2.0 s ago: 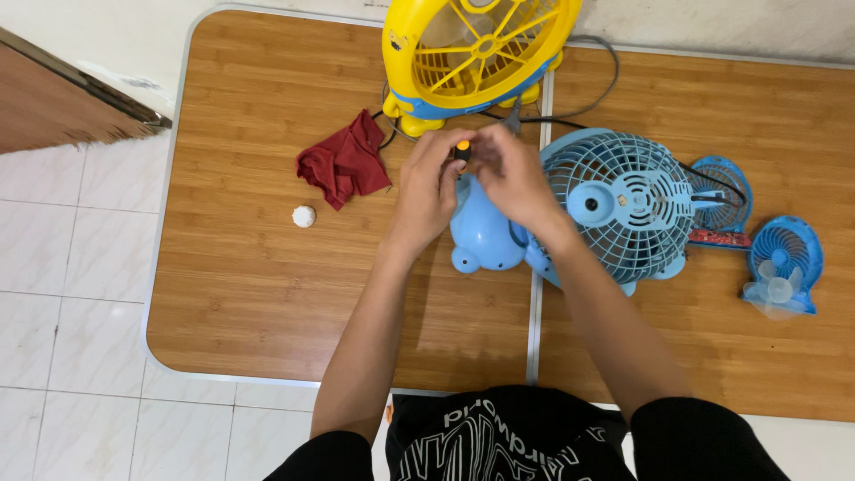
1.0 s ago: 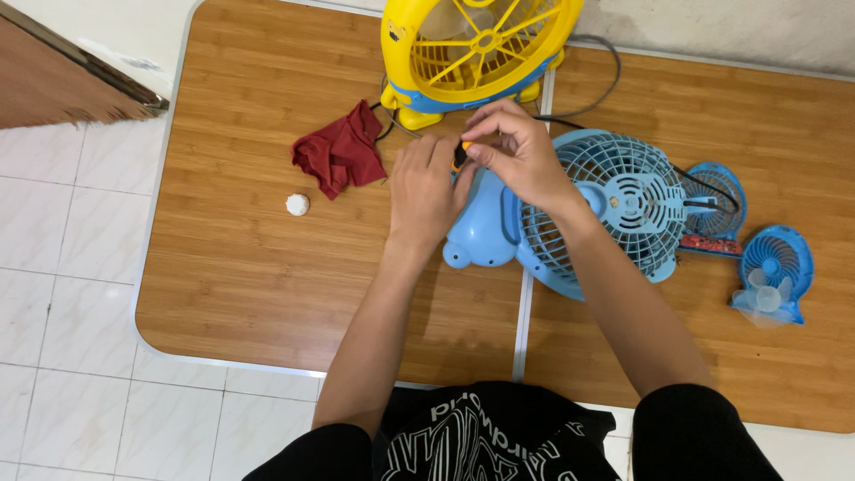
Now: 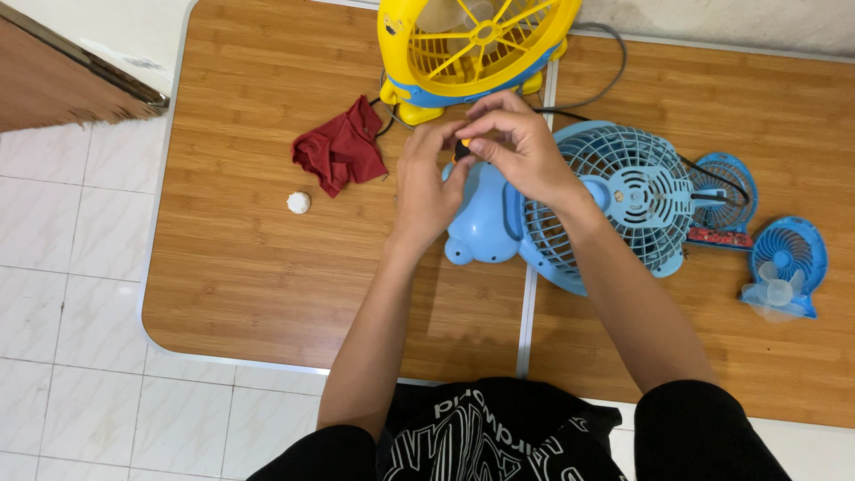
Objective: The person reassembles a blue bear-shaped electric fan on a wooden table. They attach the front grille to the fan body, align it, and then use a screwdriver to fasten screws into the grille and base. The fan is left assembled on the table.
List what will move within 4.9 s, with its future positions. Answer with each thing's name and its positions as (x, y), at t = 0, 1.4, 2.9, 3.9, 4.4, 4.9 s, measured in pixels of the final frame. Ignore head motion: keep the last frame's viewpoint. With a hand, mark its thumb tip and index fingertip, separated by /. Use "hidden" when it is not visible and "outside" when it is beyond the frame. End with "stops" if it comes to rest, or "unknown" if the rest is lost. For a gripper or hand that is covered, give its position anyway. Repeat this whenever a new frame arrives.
black and orange screwdriver: (462, 150) (464, 146) (462, 141) (457, 150) (449, 163) (451, 154)
left hand: (470, 159)/(462, 128) (475, 153)/(460, 131) (467, 156)/(463, 123) (463, 162)/(457, 135) (470, 170)/(449, 138) (463, 166)/(449, 145)
right hand: (470, 143)/(463, 136) (470, 141)/(467, 134) (469, 136)/(459, 126) (466, 140)/(449, 140) (450, 159)/(457, 147) (458, 153)/(449, 141)

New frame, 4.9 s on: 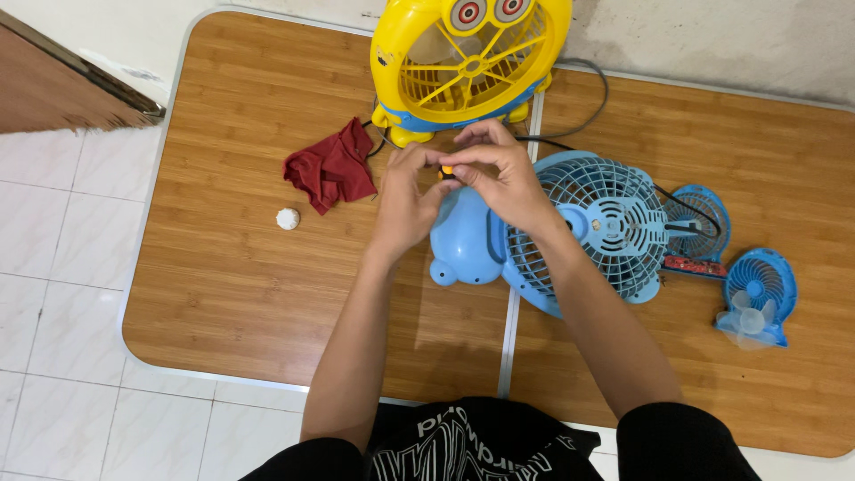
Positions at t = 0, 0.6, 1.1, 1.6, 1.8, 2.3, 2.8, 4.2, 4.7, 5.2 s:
black and orange screwdriver: (446, 172) (449, 177) (450, 172) (454, 174) (450, 169) (452, 174) (453, 172) (450, 176) (450, 185) (391, 171)
left hand: (457, 184)/(444, 164) (463, 186)/(448, 155) (461, 184)/(453, 160) (467, 183)/(458, 149) (464, 177)/(451, 155) (459, 189)/(453, 162) (460, 182)/(454, 159) (464, 185)/(453, 163) (461, 194)/(458, 169) (395, 172)/(389, 153)
right hand: (453, 172)/(445, 160) (445, 177)/(460, 165) (457, 170)/(447, 160) (453, 172)/(469, 164) (458, 167)/(453, 157) (455, 169)/(445, 164) (448, 173)/(467, 162) (457, 173)/(452, 166) (444, 181)/(465, 171) (431, 181)/(439, 164)

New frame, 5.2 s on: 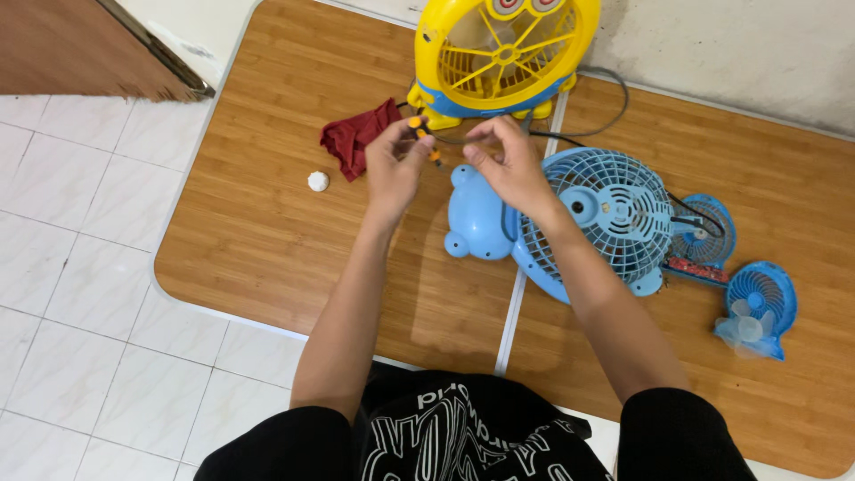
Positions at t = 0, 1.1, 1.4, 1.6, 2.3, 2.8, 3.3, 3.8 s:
black and orange screwdriver: (426, 140) (383, 185) (382, 183) (386, 178) (467, 148) (476, 146) stops
left hand: (429, 140)/(427, 123) (388, 169)/(384, 162) (387, 169)/(385, 164) (390, 163)/(387, 158) (477, 143)/(472, 129) (486, 143)/(479, 128) stops
right hand: (463, 150)/(472, 137) (425, 173)/(421, 170) (414, 175)/(415, 166) (430, 160)/(430, 155) (505, 163)/(499, 152) (502, 174)/(496, 164) (507, 170)/(497, 164) (509, 170)/(499, 169)

